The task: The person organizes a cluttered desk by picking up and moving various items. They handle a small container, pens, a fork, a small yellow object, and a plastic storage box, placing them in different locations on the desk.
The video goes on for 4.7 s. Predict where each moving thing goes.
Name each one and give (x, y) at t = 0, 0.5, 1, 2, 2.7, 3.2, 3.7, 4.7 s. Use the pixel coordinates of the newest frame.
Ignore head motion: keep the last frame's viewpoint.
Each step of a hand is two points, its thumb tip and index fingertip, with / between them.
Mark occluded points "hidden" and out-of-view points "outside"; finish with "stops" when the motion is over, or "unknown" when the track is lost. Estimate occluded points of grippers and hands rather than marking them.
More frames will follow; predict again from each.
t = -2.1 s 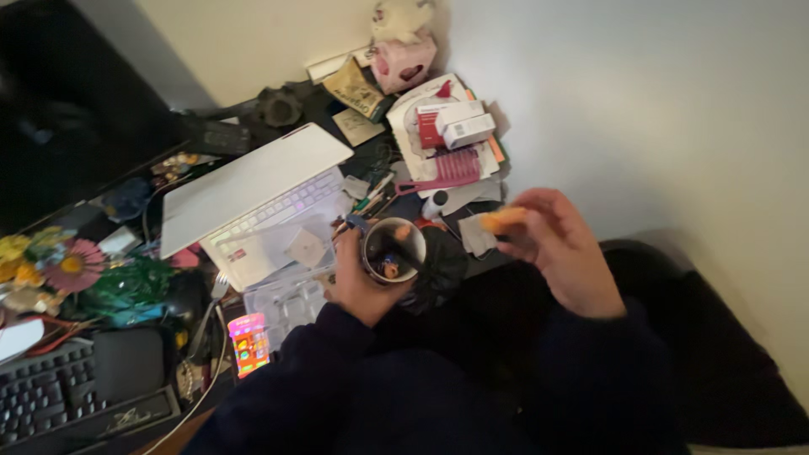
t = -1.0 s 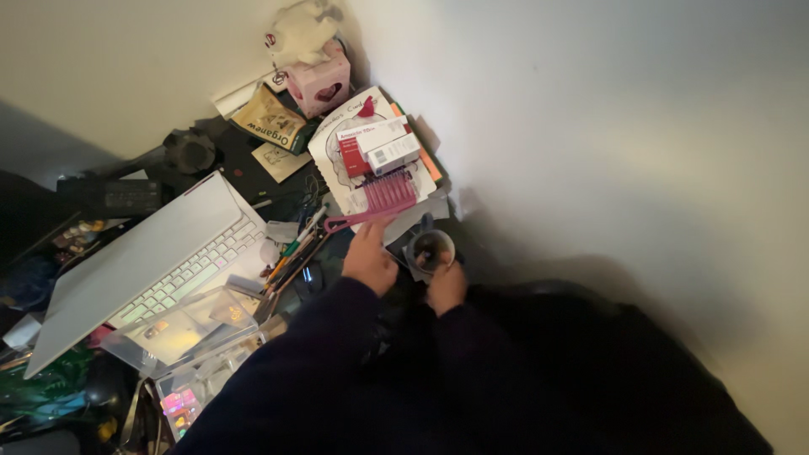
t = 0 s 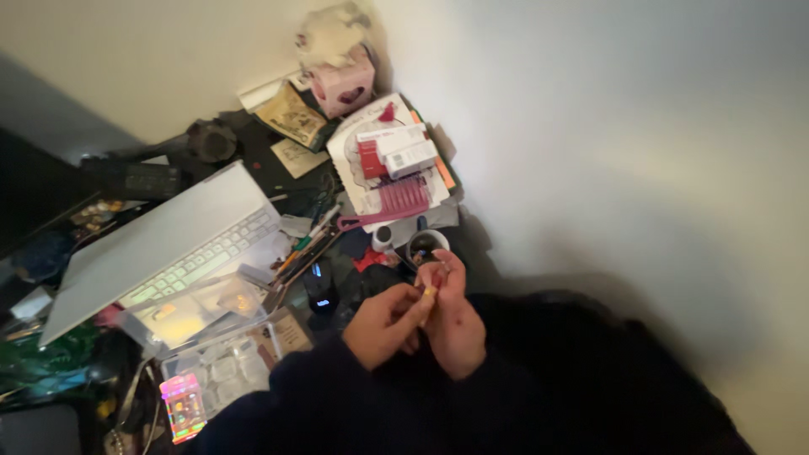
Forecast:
small yellow tube: (430, 292) outside outside outside outside hidden hidden hidden
left hand: (427, 303)/(429, 309) outside outside unknown
right hand: (445, 261)/(437, 241) outside outside outside outside outside outside outside

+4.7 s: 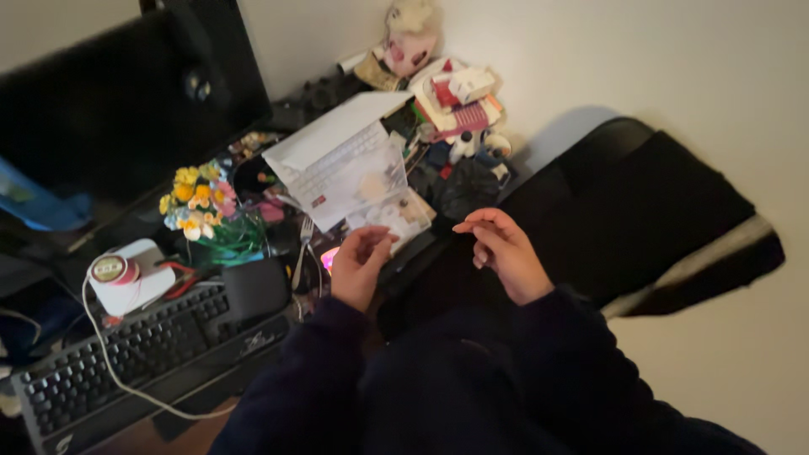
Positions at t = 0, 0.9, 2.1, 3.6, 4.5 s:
bunch of pens and pencils: hidden (423, 89) (427, 114) outside outside
left hand: (386, 243)/(386, 231) (435, 144)/(433, 138) (413, 130)/(409, 134) outside outside
right hand: (478, 228)/(469, 220) (498, 116)/(492, 114) (505, 115)/(500, 113) (498, 80)/(485, 86) (570, 35)/(544, 37)

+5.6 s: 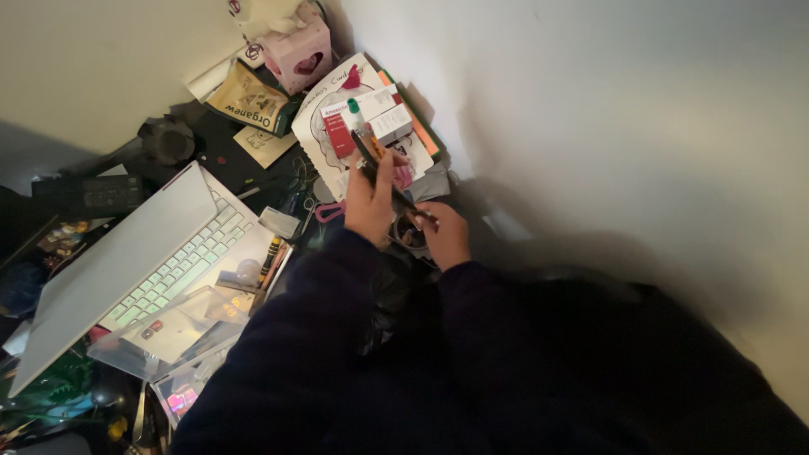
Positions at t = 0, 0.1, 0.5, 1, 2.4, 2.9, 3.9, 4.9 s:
bunch of pens and pencils: (383, 168) (383, 168) (385, 172) (408, 196) (421, 214) (427, 225) stops
left hand: (387, 160)/(388, 152) (387, 157)/(390, 154) (393, 163)/(393, 155) (423, 191)/(419, 181) (414, 227)/(422, 206) (414, 221)/(419, 209) (413, 220)/(419, 207) (394, 224)/(398, 211)
right hand: (417, 217)/(418, 205) (421, 220)/(421, 203) (421, 258)/(432, 242) (413, 243)/(427, 230) (432, 222)/(432, 214) (431, 230)/(434, 234) (421, 227)/(429, 220) (422, 231)/(432, 218)

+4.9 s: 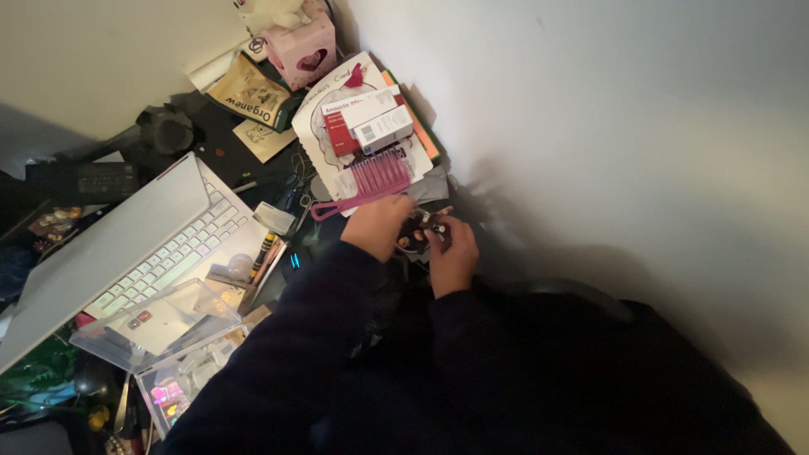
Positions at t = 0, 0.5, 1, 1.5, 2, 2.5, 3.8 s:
bunch of pens and pencils: (429, 225) (432, 224) (437, 228) (446, 230) (440, 240) stops
yellow-black marker and pencil bunch: (264, 257) (264, 257) (264, 257) (264, 257) (264, 257) hidden (381, 224)
left hand: (402, 222)/(407, 209) (403, 235)/(410, 204) (424, 223)/(431, 204) (431, 223)/(440, 209) (310, 267)/(305, 252) (301, 258)/(290, 259) (390, 218)/(386, 212)
right hand: (428, 232)/(440, 220) (429, 233)/(447, 217) (421, 233)/(445, 212) (431, 237)/(450, 220) (408, 280)/(424, 271) (354, 296)/(362, 286) (410, 292)/(415, 282)

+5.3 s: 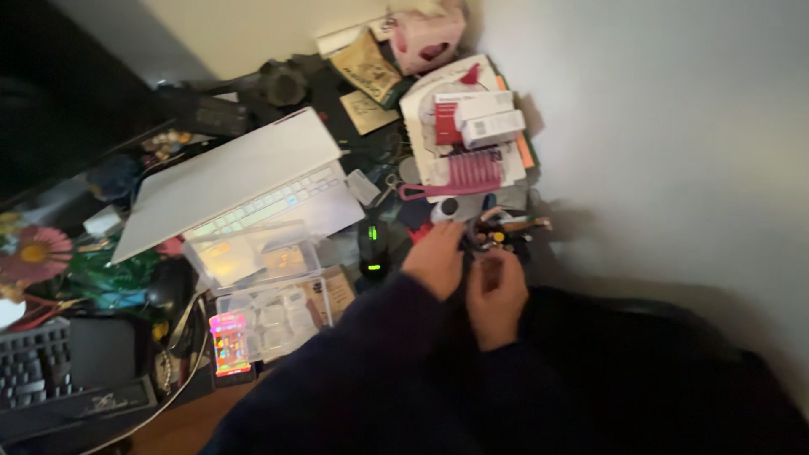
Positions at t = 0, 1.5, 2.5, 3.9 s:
small whitish tape roll: hidden (418, 244) (505, 202) (501, 218)
small flat translucent case: (362, 188) (362, 188) (365, 174) (435, 258)
left hand: (458, 254)/(464, 230) (381, 272)/(376, 257) (370, 179)/(370, 174) (412, 265)/(410, 267)
right hand: (475, 264)/(486, 256) (418, 249)/(423, 233) (505, 219)/(504, 210) (468, 255)/(455, 243)

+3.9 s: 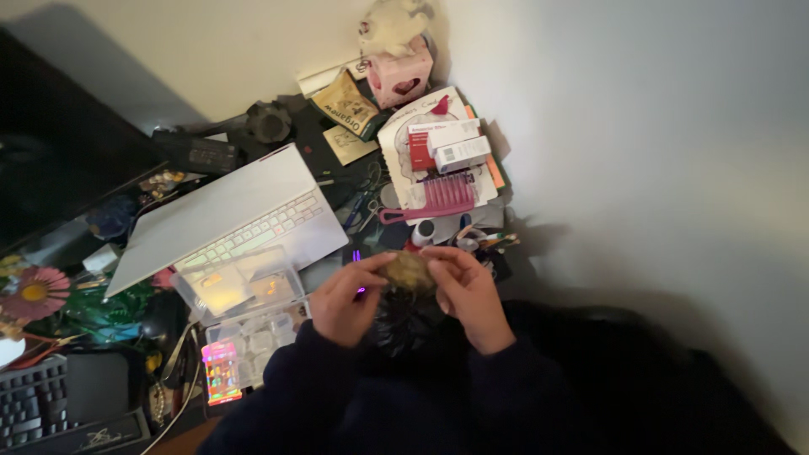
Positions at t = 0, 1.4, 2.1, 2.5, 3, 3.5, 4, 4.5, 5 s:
small metal scissors: (370, 214) (370, 214) hidden hidden (358, 264) (336, 285) (327, 286) (323, 293) (385, 233)
blue pen-shaped tool: (353, 215) (353, 215) (353, 215) (353, 215) (353, 215) hidden hidden hidden (543, 225)
left hand: (383, 274)/(380, 276) (336, 302)/(340, 311) (338, 303)/(345, 306) (335, 301)/(344, 303) (355, 281)/(336, 261) (338, 283)/(345, 293) (327, 291)/(335, 294) (332, 279)/(343, 284) (406, 227)/(401, 224)
right hand: (436, 264)/(424, 254) (365, 260)/(367, 259) (371, 227)/(373, 223) (365, 225)/(368, 219) (367, 253)/(366, 253) (367, 207)/(365, 207) (371, 203)/(372, 203) (375, 203)/(378, 204) (543, 232)/(553, 223)

